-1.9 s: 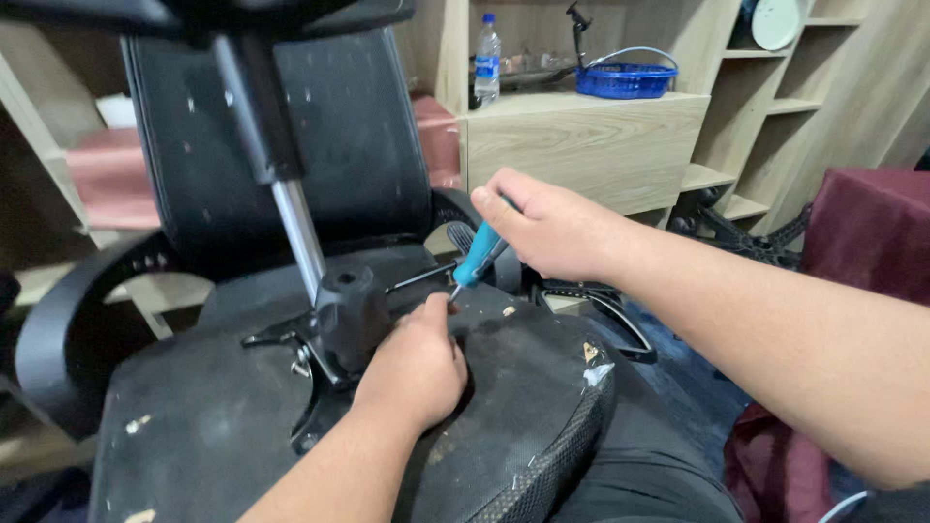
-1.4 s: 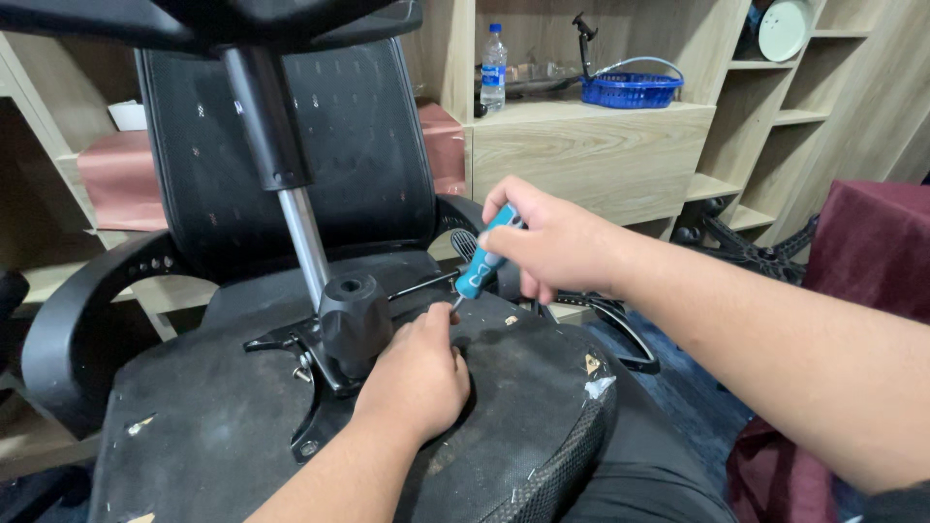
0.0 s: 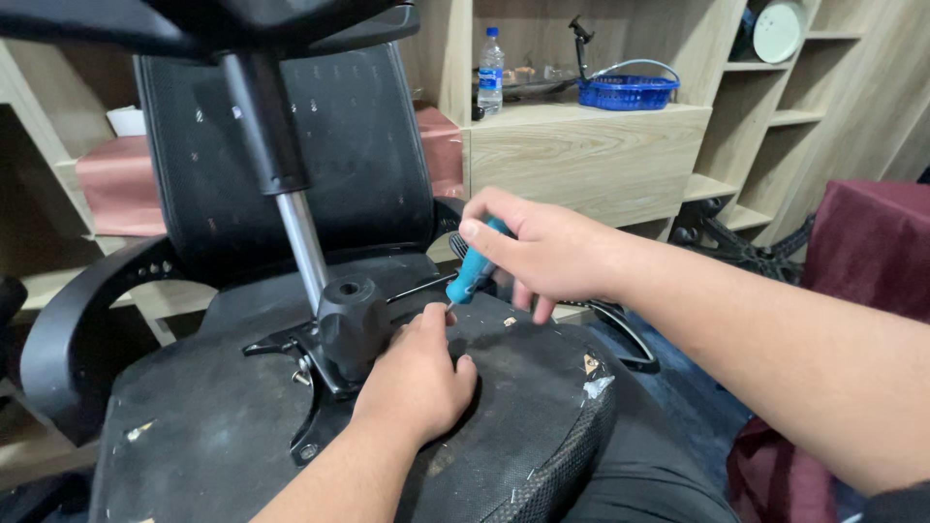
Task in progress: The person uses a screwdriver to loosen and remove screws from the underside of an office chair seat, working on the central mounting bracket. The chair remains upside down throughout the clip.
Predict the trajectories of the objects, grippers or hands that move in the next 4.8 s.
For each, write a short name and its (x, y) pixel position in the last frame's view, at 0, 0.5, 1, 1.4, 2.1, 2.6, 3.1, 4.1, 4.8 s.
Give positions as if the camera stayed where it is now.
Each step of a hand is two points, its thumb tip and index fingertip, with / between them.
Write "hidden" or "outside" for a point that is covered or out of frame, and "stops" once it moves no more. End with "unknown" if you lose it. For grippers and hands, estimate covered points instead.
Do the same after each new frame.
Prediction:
left hand: (467, 364)/(444, 320) (461, 364)/(439, 324) (463, 365)/(438, 324) (462, 363)/(441, 314) (465, 361)/(438, 309) (468, 362)/(442, 315) (466, 363)/(442, 315) (464, 365)/(438, 320) (460, 347)/(441, 301)
right hand: (472, 235)/(475, 238) (471, 242)/(477, 252) (455, 247)/(461, 251) (463, 244)/(464, 248) (480, 261)/(445, 202) (479, 251)/(464, 231) (472, 255)/(460, 225) (466, 238)/(473, 237) (469, 246)/(480, 225)

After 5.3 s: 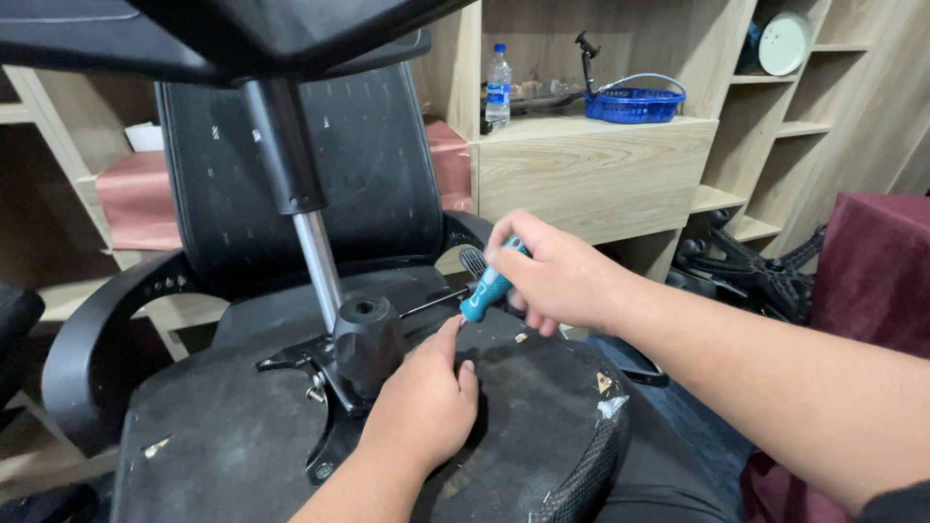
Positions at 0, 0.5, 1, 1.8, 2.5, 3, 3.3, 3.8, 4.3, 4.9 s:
teal-handled screwdriver: (488, 288) (499, 295) (489, 293) (486, 286) (482, 284) (481, 286) (476, 288) (474, 294) stops
left hand: (471, 366)/(458, 317) (478, 382)/(458, 321) (479, 386)/(457, 327) (480, 382)/(453, 320) (477, 380)/(449, 319) (478, 380)/(453, 324) (478, 380)/(449, 325) (475, 382)/(447, 334) stops
right hand: (496, 258)/(497, 259) (500, 266)/(508, 281) (482, 258)/(491, 269) (492, 252)/(492, 262) (498, 259)/(481, 245) (494, 255)/(474, 242) (503, 282)/(472, 246) (495, 280)/(469, 252) (483, 288)/(459, 246) (482, 262)/(485, 263)

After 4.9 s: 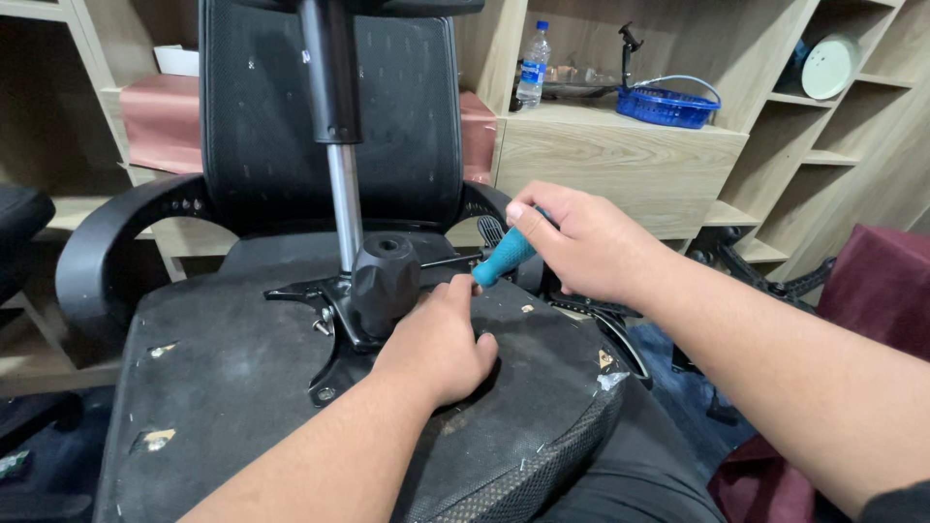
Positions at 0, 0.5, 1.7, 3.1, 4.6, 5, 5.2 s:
right hand: (516, 222)/(517, 226) (523, 217)/(516, 219) (523, 227)/(525, 235) (527, 226)/(511, 206) (538, 234)/(496, 218) (528, 228)/(503, 228) (524, 238)/(485, 215)

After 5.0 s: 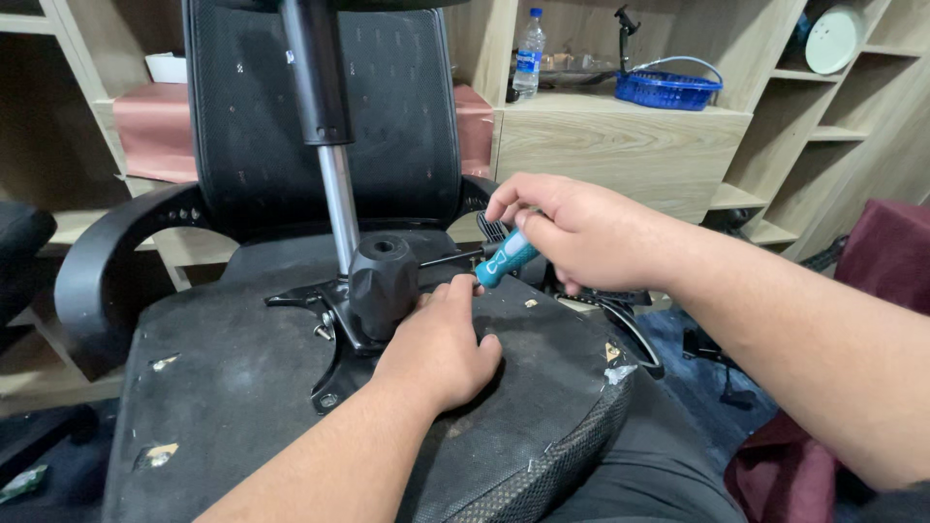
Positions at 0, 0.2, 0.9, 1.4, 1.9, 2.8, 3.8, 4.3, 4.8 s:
right hand: (528, 225)/(502, 226) (524, 236)/(483, 214) (515, 224)/(497, 231) (525, 236)/(496, 232) (516, 242)/(485, 215) (503, 228)/(495, 219) (514, 238)/(483, 208) (508, 224)/(484, 220) (507, 231)/(481, 211)

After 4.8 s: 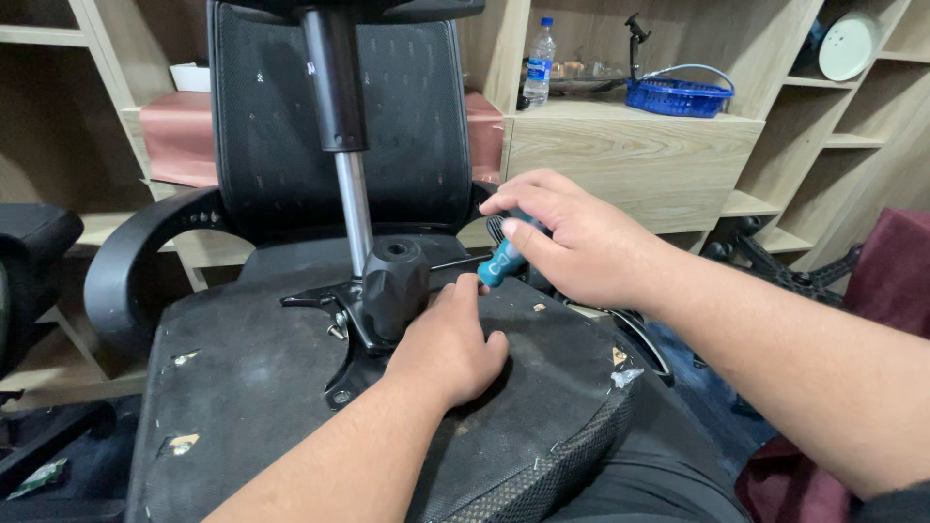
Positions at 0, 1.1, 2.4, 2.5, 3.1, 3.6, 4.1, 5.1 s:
right hand: (514, 233)/(488, 213) (525, 233)/(504, 226) (516, 223)/(498, 228) (524, 238)/(497, 227) (523, 242)/(504, 237) (522, 235)/(502, 239) (516, 229)/(497, 238) (513, 233)/(495, 226)

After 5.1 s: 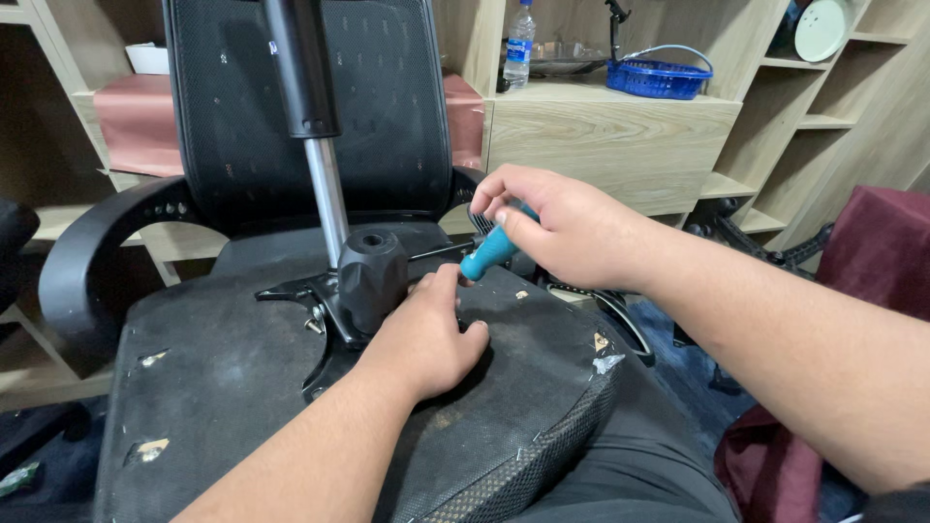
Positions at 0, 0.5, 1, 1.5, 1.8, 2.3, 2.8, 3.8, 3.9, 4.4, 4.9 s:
left hand: (478, 331)/(458, 286) (477, 327)/(453, 279) (473, 321)/(451, 283) (476, 320)/(452, 287) (454, 314)/(458, 282) (474, 319)/(456, 261) (476, 324)/(455, 263) (475, 321)/(452, 281) (475, 321)/(452, 282) (476, 310)/(453, 282) (476, 308)/(453, 284)
right hand: (494, 218)/(476, 211) (502, 228)/(482, 181) (503, 237)/(474, 194) (495, 234)/(492, 201) (503, 209)/(511, 217) (503, 209)/(515, 211) (511, 211)/(517, 203) (507, 219)/(505, 196) (492, 213)/(505, 214) (492, 222)/(492, 205) (492, 215)/(495, 213)

